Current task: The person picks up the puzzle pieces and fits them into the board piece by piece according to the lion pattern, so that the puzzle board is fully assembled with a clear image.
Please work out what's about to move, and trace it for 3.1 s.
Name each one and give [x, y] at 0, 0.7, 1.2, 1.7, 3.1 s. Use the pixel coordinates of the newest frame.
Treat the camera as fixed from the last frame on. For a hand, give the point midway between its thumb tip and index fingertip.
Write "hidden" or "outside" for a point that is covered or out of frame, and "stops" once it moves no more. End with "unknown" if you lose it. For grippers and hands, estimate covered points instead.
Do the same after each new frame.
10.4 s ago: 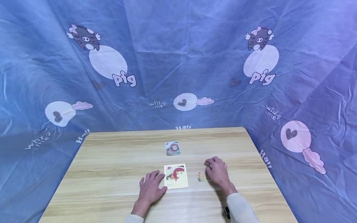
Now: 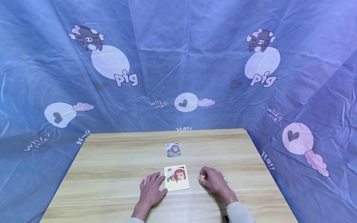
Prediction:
orange and green lion cub puzzle piece: [201, 177] [192, 179] [187, 180] [180, 181] [171, 183]
right hand: [204, 182] [196, 182] [192, 182] [186, 184] [175, 185]

